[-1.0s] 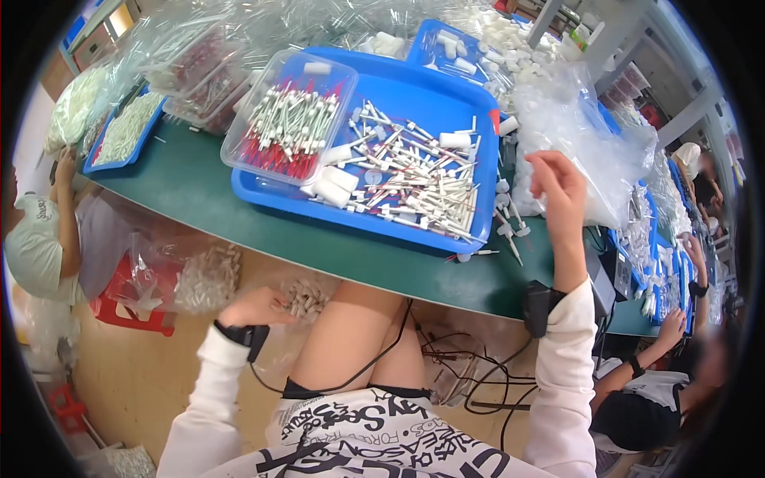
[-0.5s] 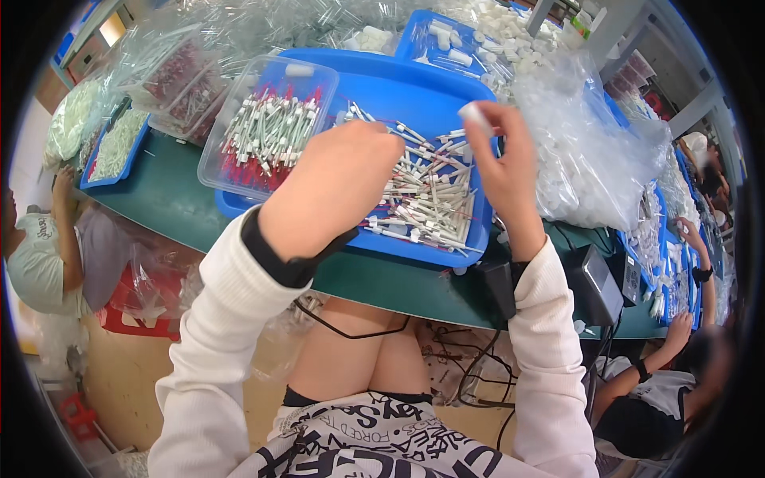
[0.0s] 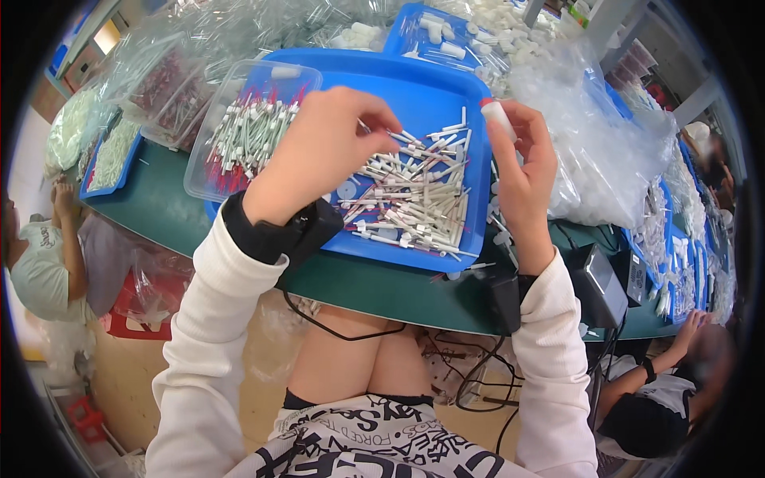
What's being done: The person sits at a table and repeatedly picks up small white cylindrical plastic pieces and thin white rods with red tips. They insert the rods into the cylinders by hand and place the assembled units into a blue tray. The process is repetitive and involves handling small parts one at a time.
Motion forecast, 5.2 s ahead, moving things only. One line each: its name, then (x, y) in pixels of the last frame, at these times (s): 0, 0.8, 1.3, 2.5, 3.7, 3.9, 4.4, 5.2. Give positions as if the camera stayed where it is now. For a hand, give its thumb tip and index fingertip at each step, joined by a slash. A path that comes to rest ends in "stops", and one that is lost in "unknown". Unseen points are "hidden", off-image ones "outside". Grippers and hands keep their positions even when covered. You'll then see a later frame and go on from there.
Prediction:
white plastic cylinder: (498, 121) (494, 141) (490, 142) (504, 158) (484, 156) (477, 164) (426, 110) (446, 129)
thin rod with gray disc cap: (347, 189) (347, 189) (347, 189) (466, 151) (450, 151) (450, 160) (398, 114) (415, 130)
left hand: (387, 142)/(395, 125) (366, 100)/(371, 92) (320, 137)/(334, 122) (434, 153)/(457, 140) (455, 166)/(454, 138) (452, 180)/(456, 144) (428, 125)/(418, 103) (443, 141)/(435, 119)
right hand: (495, 124)/(499, 109) (503, 129)/(486, 136) (496, 130)/(480, 134) (498, 162)/(498, 150) (487, 173)/(493, 154) (479, 184)/(482, 159) (492, 87)/(488, 83) (489, 160)/(493, 127)

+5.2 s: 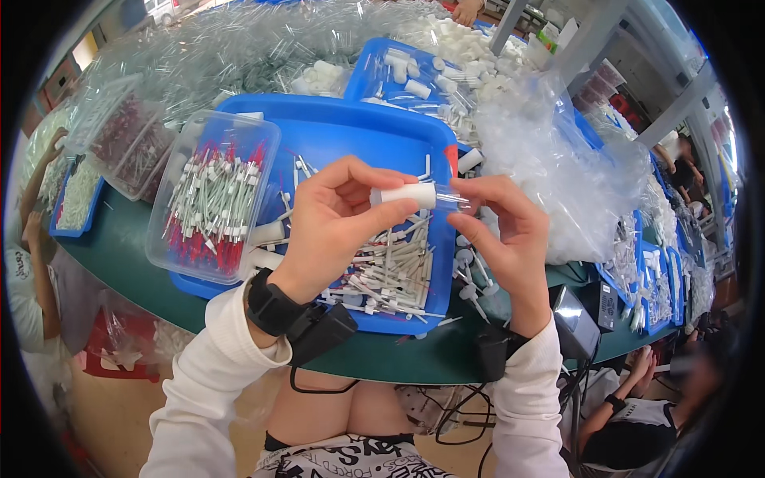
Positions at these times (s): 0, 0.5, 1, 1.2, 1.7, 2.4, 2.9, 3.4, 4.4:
white plastic cylinder: (409, 196) (410, 216) (445, 214) (440, 215) (436, 216) (437, 228) (446, 222) (449, 226) (434, 226)
thin rod with gray disc cap: (377, 197) (380, 210) (414, 209) (410, 209) (407, 203) (407, 221) (418, 214) (423, 217) (428, 214)
clear plastic tube: (449, 197) (440, 218) (475, 219) (471, 221) (463, 234) (465, 237) (472, 233) (476, 236) hidden
left hand: (406, 208)/(397, 184) (405, 220)/(403, 203) (402, 227)/(410, 194) (400, 229)/(410, 196) (404, 220)/(413, 185) (394, 236)/(410, 209) (404, 230)/(412, 196) (405, 229)/(417, 200) (416, 226)/(413, 152)
right hand: (454, 220)/(458, 186) (448, 235)/(450, 202) (446, 230)/(447, 195) (446, 232)/(442, 200) (439, 235)/(446, 202) (432, 241)/(436, 210) (433, 238)/(439, 206) (435, 235)/(445, 203) (450, 225)/(416, 204)

